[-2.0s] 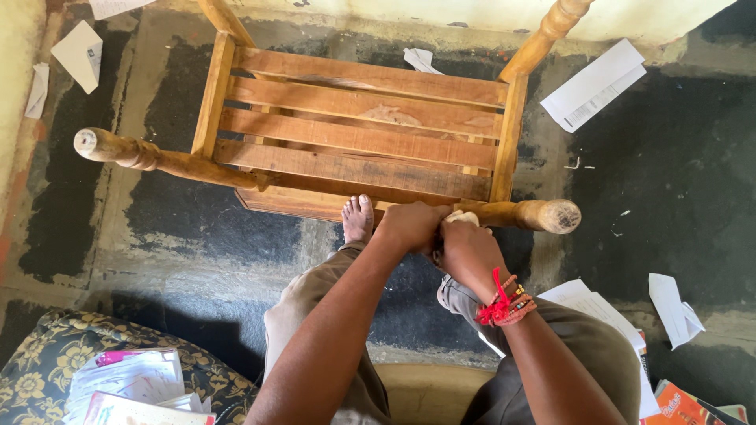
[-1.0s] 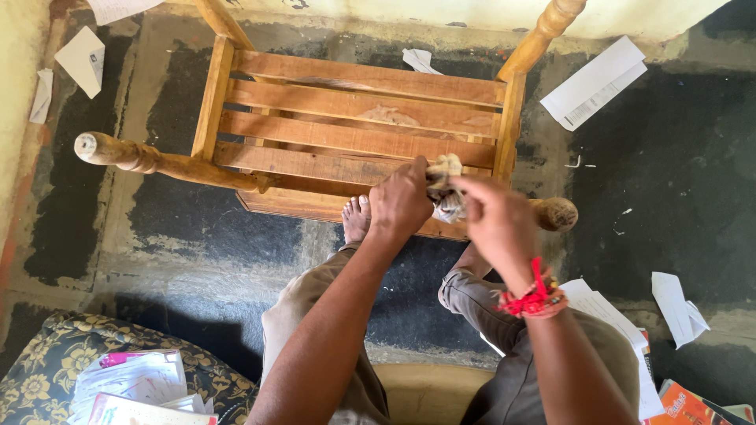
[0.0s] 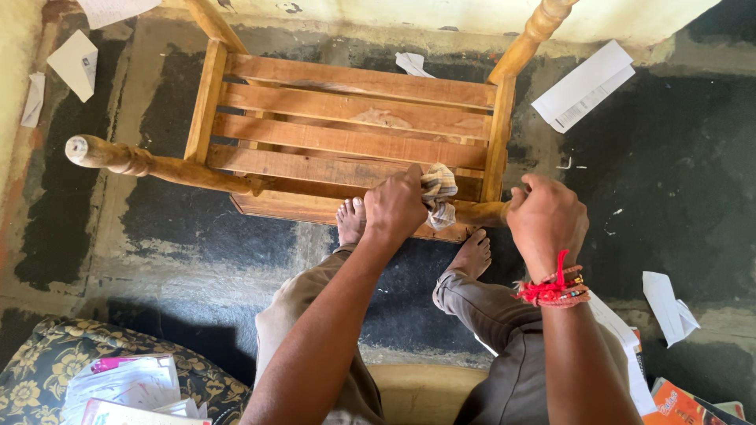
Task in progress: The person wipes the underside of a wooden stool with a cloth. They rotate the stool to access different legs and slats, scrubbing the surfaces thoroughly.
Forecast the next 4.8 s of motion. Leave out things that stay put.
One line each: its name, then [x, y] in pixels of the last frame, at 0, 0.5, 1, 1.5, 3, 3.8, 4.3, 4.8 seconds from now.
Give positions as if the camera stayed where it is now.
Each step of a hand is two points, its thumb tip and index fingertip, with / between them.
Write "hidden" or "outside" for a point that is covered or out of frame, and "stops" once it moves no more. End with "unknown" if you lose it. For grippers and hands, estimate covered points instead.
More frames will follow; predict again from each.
checked cleaning cloth: [439, 194] [441, 209] [444, 217] [450, 219] [450, 221] [451, 218] [456, 234] [458, 213]
left hand: [413, 194]/[412, 186] [424, 205]/[417, 195] [425, 212]/[424, 199] [428, 212]/[432, 201] [432, 222]/[428, 210] [434, 226]/[423, 203] [450, 253]/[462, 221] [450, 203]/[440, 189]
right hand: [517, 189]/[525, 180] [523, 181]/[526, 167] [550, 149]/[546, 143] [538, 155]/[548, 145] [536, 155]/[545, 148] [536, 156]/[543, 149] [536, 157]/[543, 150] [538, 148]/[545, 137]

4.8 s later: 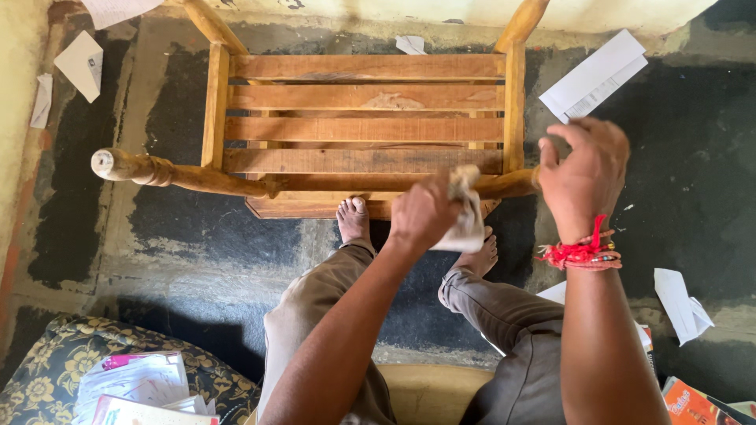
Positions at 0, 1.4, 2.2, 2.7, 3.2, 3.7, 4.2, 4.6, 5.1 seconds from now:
wooden slatted stool: [366, 120] [371, 121] [355, 124] [349, 133] [345, 136] [337, 133] [339, 133] [337, 135] [346, 131]
checked cleaning cloth: [464, 210] [544, 116] [520, 149] [517, 162] [474, 188] [475, 146] [480, 132] [464, 198] [488, 122]
left hand: [456, 200]/[446, 186] [460, 173]/[441, 160] [444, 195]/[426, 189] [442, 205]/[427, 201] [451, 209]/[435, 202] [459, 202]/[445, 208] [464, 208]/[450, 205] [467, 215]/[450, 207] [461, 210]/[453, 208]
right hand: [547, 143]/[555, 132] [587, 143]/[587, 131] [544, 161]/[552, 161] [553, 139]/[551, 147] [466, 228]/[481, 225] [475, 179]/[494, 148] [479, 164]/[485, 136] [472, 227]/[467, 216] [490, 149]/[491, 116]

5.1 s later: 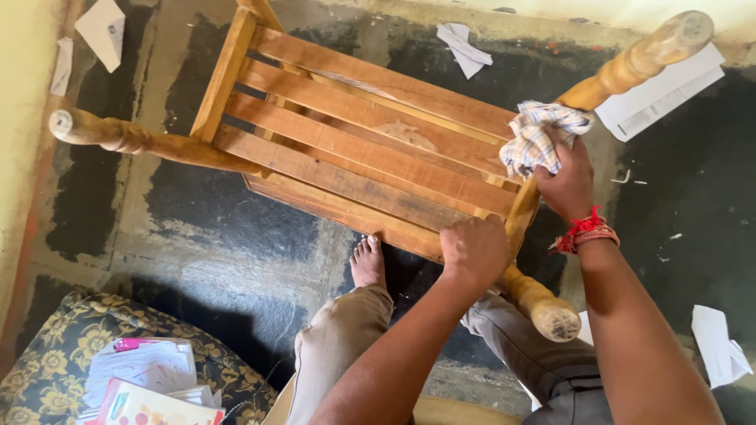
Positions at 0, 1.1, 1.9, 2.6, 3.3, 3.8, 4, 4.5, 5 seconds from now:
checked cleaning cloth: [540, 137] [544, 135] [496, 178] [475, 197] [516, 153] [501, 168] [507, 164] [489, 173] [553, 117]
left hand: [498, 238]/[489, 233] [498, 242]/[492, 236] [485, 228]/[479, 222] [504, 249]/[480, 226] [493, 246]/[480, 232] [490, 242]/[484, 229] [492, 241]/[484, 230] [509, 277]/[506, 263] [550, 359]/[591, 333]
right hand: [538, 168]/[545, 130] [549, 160]/[552, 131] [517, 221]/[512, 207] [493, 255]/[470, 242] [524, 222]/[519, 212] [524, 201]/[503, 197] [519, 213]/[501, 192] [501, 229]/[493, 203] [580, 150]/[597, 130]

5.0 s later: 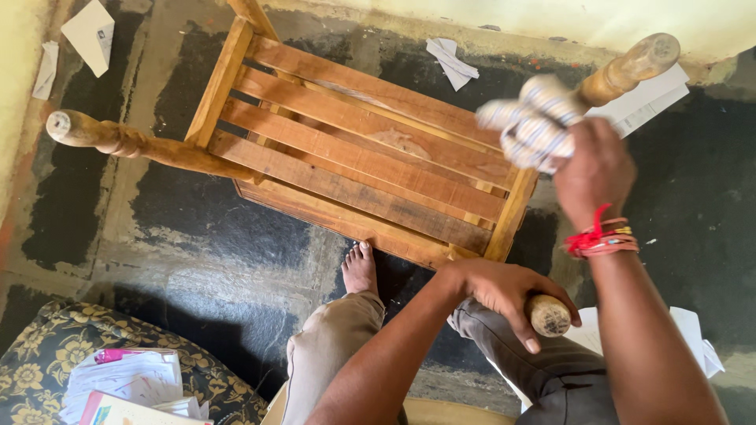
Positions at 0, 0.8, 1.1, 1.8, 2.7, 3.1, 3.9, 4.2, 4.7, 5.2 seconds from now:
wooden slatted stool: [367, 143] [367, 144] [370, 148] [374, 148] [370, 133] [376, 128] [373, 127] [369, 128] [363, 115] [370, 126]
checked cleaning cloth: [534, 123] [622, 74] [604, 89] [599, 84] [577, 141] [555, 188] [627, 183] [606, 216] [599, 175] [567, 228]
left hand: [536, 351]/[574, 326] [568, 324]/[559, 306] [575, 327]/[557, 294] [592, 325]/[579, 325] [482, 332]/[484, 327] [394, 300]/[408, 296] [393, 228]/[399, 213] [393, 226]/[396, 206] [460, 242]/[465, 226] [474, 271]/[478, 261]
right hand: [560, 154]/[574, 135] [655, 125]/[656, 71] [632, 133]/[638, 79] [623, 106]/[633, 70] [615, 143]/[612, 118] [580, 196]/[597, 167] [642, 203]/[666, 167] [580, 243]/[586, 217] [561, 195]/[586, 177] [537, 226]/[535, 226]

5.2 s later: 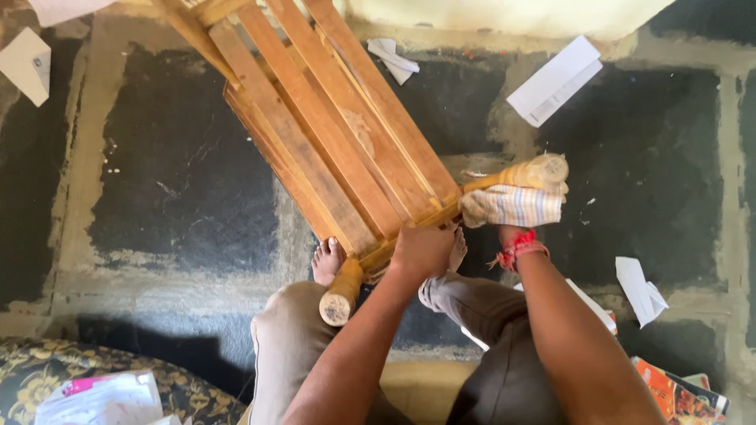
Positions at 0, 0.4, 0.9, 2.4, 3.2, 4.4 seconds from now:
checked cleaning cloth: [514, 204] [542, 170] [495, 153] [499, 153] [510, 173] [439, 190]
left hand: [437, 252]/[440, 243] [433, 254]/[434, 252] [432, 255]/[432, 248] [428, 261]/[426, 259] [430, 261]/[426, 260] [439, 198]/[431, 181]
right hand: [488, 205]/[487, 204] [520, 170]/[541, 156] [509, 164]/[532, 141] [535, 155]/[546, 146] [532, 170]/[534, 145] [454, 190]/[450, 167]

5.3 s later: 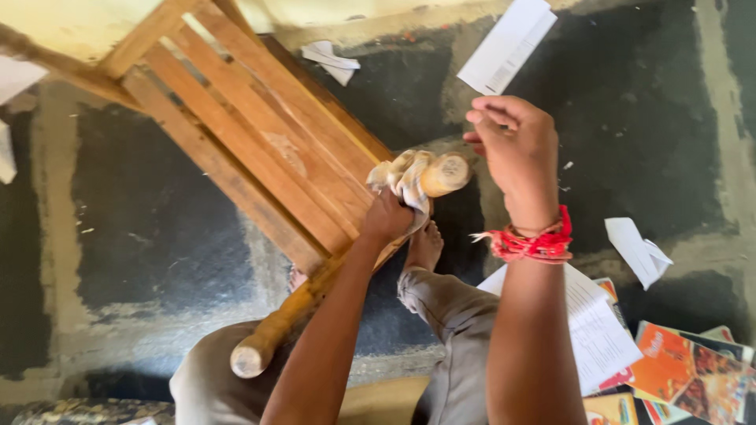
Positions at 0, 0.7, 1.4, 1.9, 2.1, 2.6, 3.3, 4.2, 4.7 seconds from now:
wooden slatted stool: [262, 144] [273, 132] [288, 129] [288, 129] [288, 129] [299, 125] [371, 102] [392, 97] [397, 91]
checked cleaning cloth: [402, 181] [396, 209] [402, 169] [536, 123] [534, 122] [470, 110] hidden [434, 182] [430, 161]
left hand: [410, 201]/[402, 189] [417, 231]/[393, 209] [421, 192]/[405, 165] [518, 159]/[495, 66] [480, 137]/[467, 118] [462, 154]/[453, 149] [489, 137]/[500, 138] [499, 144]/[519, 124] [514, 144]/[536, 131]
right hand: [477, 115]/[476, 105] [479, 118]/[478, 108] [480, 116]/[473, 116] [560, 87]/[544, 71] [574, 84]/[562, 81] [493, 106]/[471, 102] [422, 190]/[433, 171] [428, 171]/[416, 163] [421, 169]/[420, 161]

